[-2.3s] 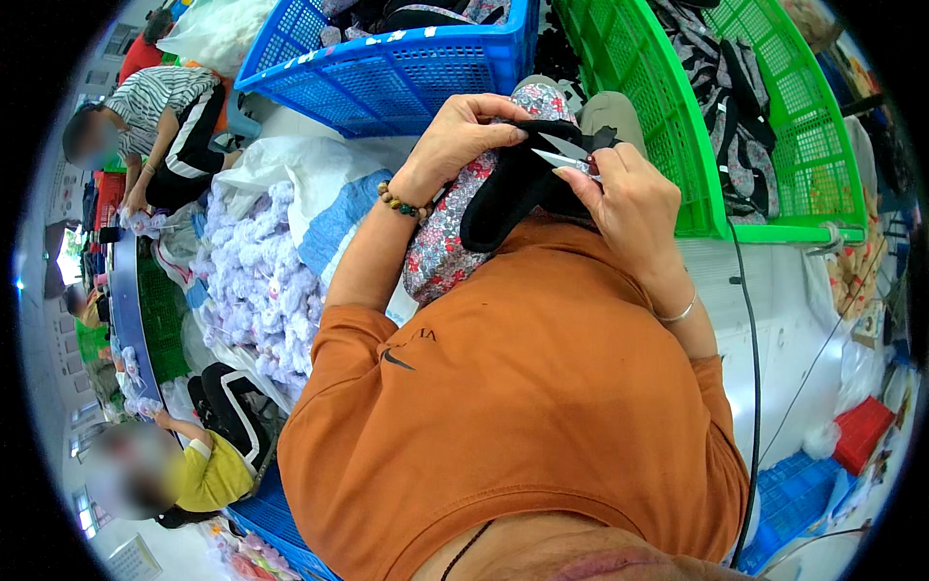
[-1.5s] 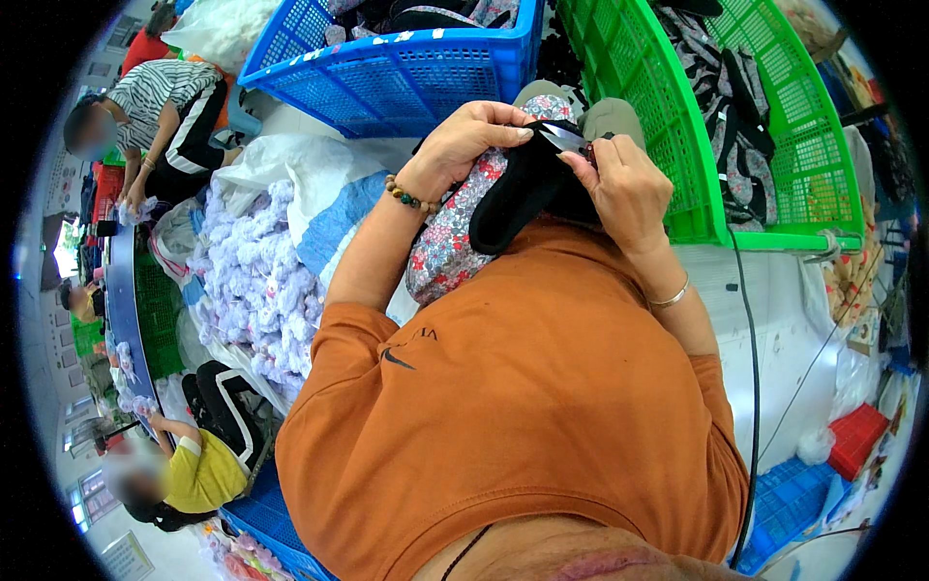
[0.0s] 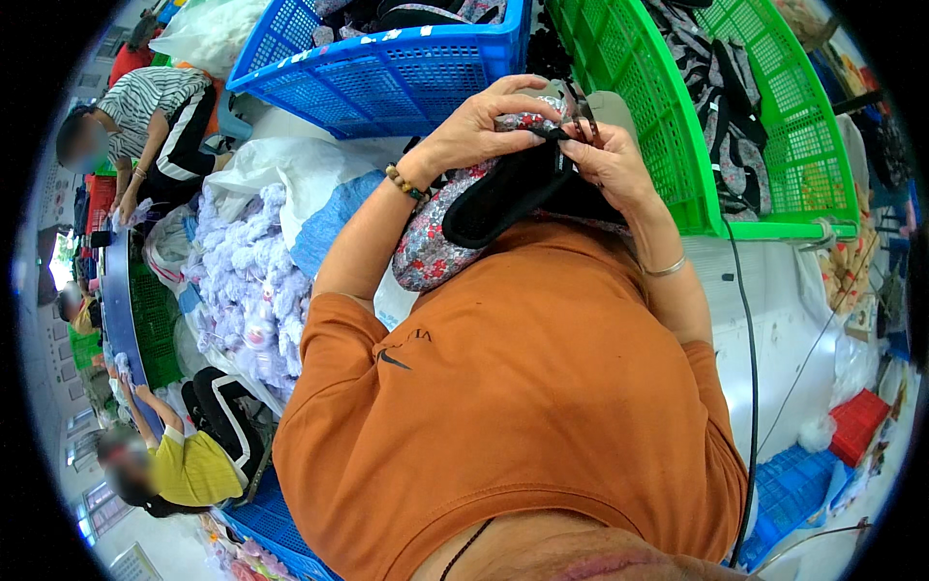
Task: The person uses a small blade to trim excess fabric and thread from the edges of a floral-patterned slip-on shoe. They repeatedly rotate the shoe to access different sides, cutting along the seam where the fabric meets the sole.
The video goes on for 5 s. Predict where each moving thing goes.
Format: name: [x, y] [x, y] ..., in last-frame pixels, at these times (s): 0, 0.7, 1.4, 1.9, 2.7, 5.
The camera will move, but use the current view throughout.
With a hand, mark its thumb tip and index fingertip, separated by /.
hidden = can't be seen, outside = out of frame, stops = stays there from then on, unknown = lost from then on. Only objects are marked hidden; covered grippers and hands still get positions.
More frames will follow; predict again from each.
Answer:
small metal thread snips: [584, 116] [563, 118] [574, 138] [569, 139] [568, 130] hidden
floral slip-on shoe: [486, 196] [469, 196] [476, 201] [476, 203] [468, 199] hidden
floral slip-on shoe: [584, 200] [584, 200] [584, 200] [584, 200] [584, 200] [559, 195]
left hand: [533, 142]/[558, 116] [515, 125]/[529, 133] [531, 126]/[545, 136] [533, 128]/[545, 138] [506, 115]/[522, 118] [547, 163]/[539, 140]
right hand: [563, 141]/[560, 138] [546, 145]/[543, 150] [557, 142]/[558, 135] [558, 146]/[560, 141] [550, 144]/[556, 144] [607, 158]/[610, 155]

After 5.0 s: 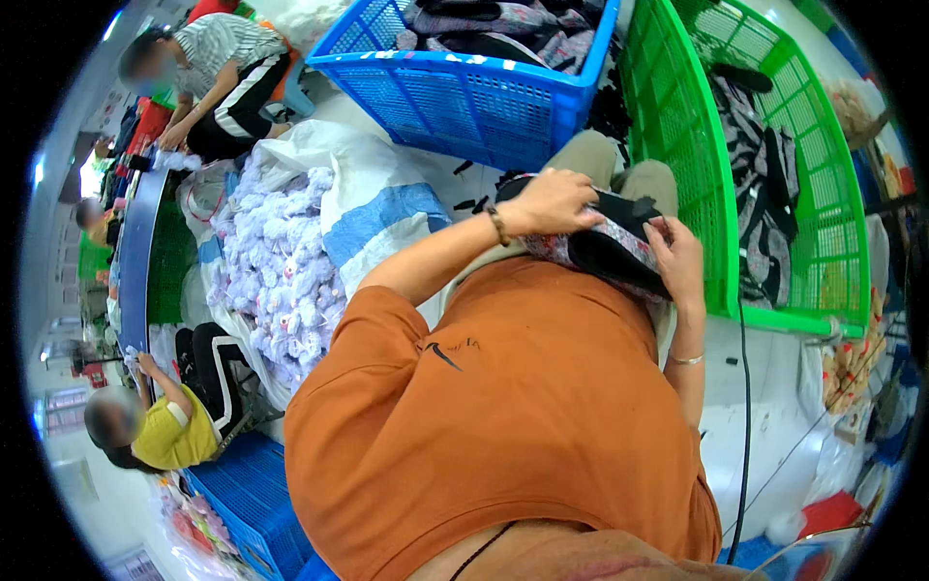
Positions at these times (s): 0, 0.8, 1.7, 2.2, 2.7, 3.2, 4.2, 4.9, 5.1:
small metal thread snips: hidden hidden [637, 178] [633, 192] [626, 200] [587, 226] [586, 225] [576, 248] [585, 243]
floral slip-on shoe: [602, 253] [570, 171] [567, 179] [561, 222] [533, 238] [518, 240] [524, 245] stops
left hand: [594, 219]/[591, 196] [501, 124]/[490, 93] [568, 203]/[558, 174] [555, 223]/[568, 205] [533, 224]/[555, 216] [524, 223]/[546, 219] [535, 234]/[556, 232] stops
right hand: [649, 227]/[652, 224] [606, 226]/[622, 209] [618, 182]/[611, 196] [606, 210]/[603, 213] [615, 214]/[616, 209] [580, 241]/[603, 218] [578, 237]/[613, 229] [574, 263]/[609, 252] [580, 261]/[606, 242]

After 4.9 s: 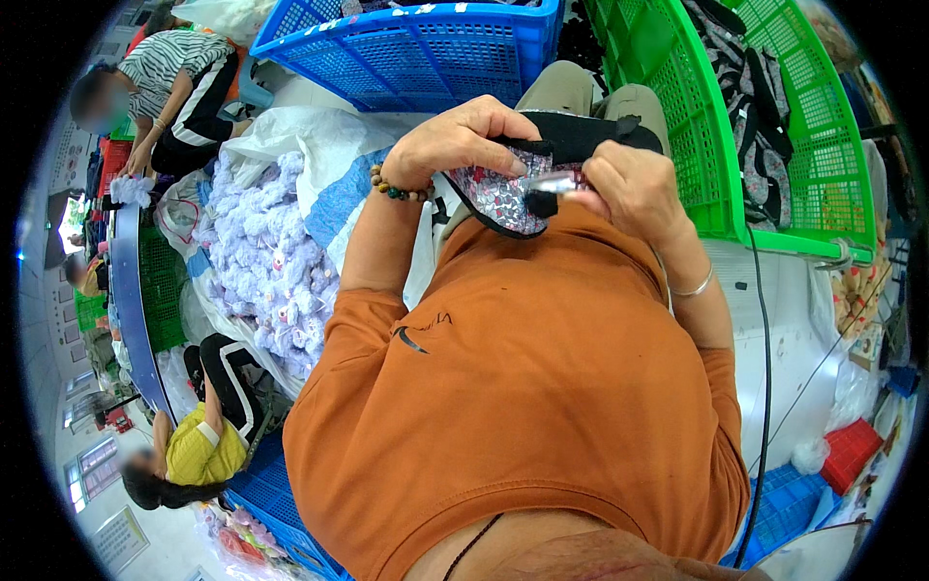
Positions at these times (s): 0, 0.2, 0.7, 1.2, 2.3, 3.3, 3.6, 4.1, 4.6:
small metal thread snips: [563, 182] [573, 175] [594, 117] [640, 92] [589, 160] [608, 115] [592, 123] [590, 117] [552, 137]
floral slip-on shoe: [501, 186] [500, 185] [505, 187] [513, 182] [529, 194] [514, 161] [492, 178] [486, 194] [490, 205]
left hand: [518, 174]/[538, 165] [520, 173]/[536, 168] [519, 175]/[533, 166] [528, 171]/[538, 160] [557, 161]/[560, 173] [529, 116]/[552, 96] [527, 125]/[542, 112] [517, 157]/[538, 145] [542, 154]/[557, 140]
right hand: [564, 199]/[601, 182] [570, 195]/[596, 172] [582, 141]/[596, 134] [596, 111]/[602, 119] [569, 203]/[579, 178] [579, 131]/[604, 101] [570, 140]/[566, 125] [563, 146]/[559, 138] [556, 147]/[552, 122]

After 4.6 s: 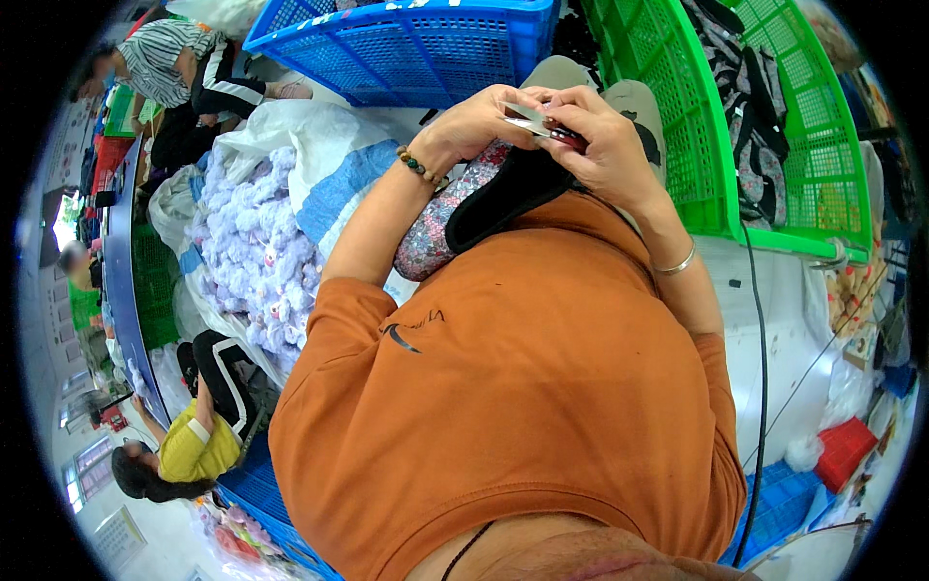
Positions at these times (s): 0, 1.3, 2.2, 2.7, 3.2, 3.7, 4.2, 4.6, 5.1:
small metal thread snips: [546, 128] [579, 145] [579, 138] [595, 145] [601, 123] [610, 98] [587, 121] [626, 107] [638, 97]
floral slip-on shoe: [482, 196] [490, 189] [490, 191] [493, 189] [494, 188] [491, 183] [486, 80] [524, 100] [528, 116]
left hand: [536, 145]/[551, 131] [537, 139]/[549, 140] [544, 135]/[552, 138] [542, 131]/[548, 138] [542, 126]/[562, 119] [531, 119]/[544, 121] [390, 19]/[405, 5] [462, 99]/[475, 54] [507, 156]/[508, 119]
right hand: [550, 137]/[546, 113] [579, 161]/[613, 165] [582, 147]/[613, 151] [570, 150]/[589, 138] [581, 149]/[581, 145] [597, 111]/[594, 130] [557, 142]/[550, 125] [593, 116]/[601, 130] [608, 98]/[607, 110]

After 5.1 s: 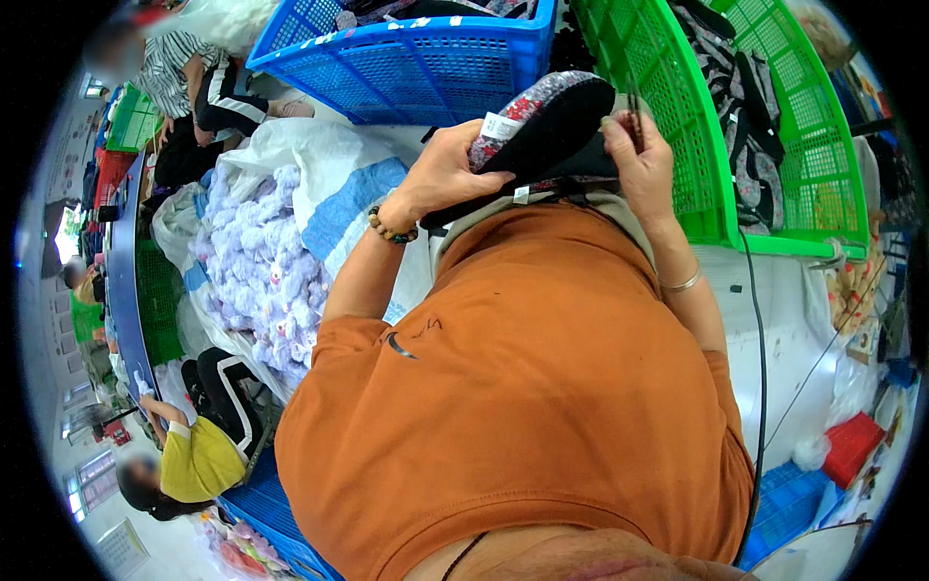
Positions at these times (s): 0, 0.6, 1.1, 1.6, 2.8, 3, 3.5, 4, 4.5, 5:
small metal thread snips: [636, 116] [569, 126] [609, 119] [648, 131] [582, 122] [585, 123] [584, 139] [577, 129] [610, 107] [631, 133]
floral slip-on shoe: [530, 138] [527, 160] [506, 153] [500, 151] [502, 153] [501, 152] [500, 153] [502, 155] stops
left hand: [511, 178]/[510, 142] [525, 185]/[524, 162] [483, 164]/[505, 143] [473, 163]/[505, 131] [475, 163]/[511, 133] [472, 163]/[508, 134] [471, 165]/[508, 133] [474, 164]/[512, 134] [486, 169]/[514, 145] [489, 141]/[504, 127]
right hand: [607, 118]/[606, 130] [568, 142]/[598, 141] [606, 137]/[616, 138] [626, 123]/[629, 126] [586, 132]/[592, 131] [583, 138]/[590, 137] [577, 149]/[592, 141] [578, 136]/[593, 137] [596, 103]/[607, 104] [620, 132]/[626, 124]

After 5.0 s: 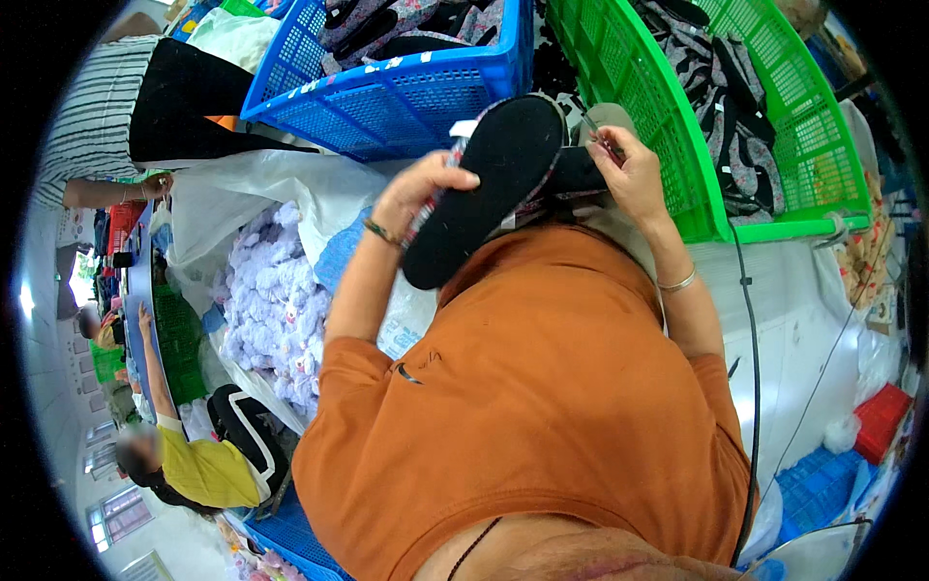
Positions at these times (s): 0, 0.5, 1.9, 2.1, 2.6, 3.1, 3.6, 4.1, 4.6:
small metal thread snips: [604, 142] [640, 151] [583, 118] [556, 152] [561, 160] [568, 171] [568, 169] [545, 168] [600, 151]
floral slip-on shoe: [575, 171] [575, 171] [517, 142] [509, 170] [517, 191] [526, 212] [507, 180] [491, 174] [492, 151]
left hand: [468, 171]/[482, 155] [496, 118]/[495, 112] [477, 201]/[472, 165] [490, 198]/[482, 169] [513, 185]/[518, 168] [517, 180]/[539, 183] [502, 159]/[525, 151] [498, 154]/[529, 145] [474, 141]/[501, 129]
right hand: [592, 143]/[599, 134] [625, 146]/[636, 142] [582, 136]/[569, 138] [534, 184]/[533, 159] [541, 182]/[546, 165] [558, 175]/[556, 163] [550, 180]/[569, 163] [526, 192]/[546, 168] [576, 165]/[574, 159]

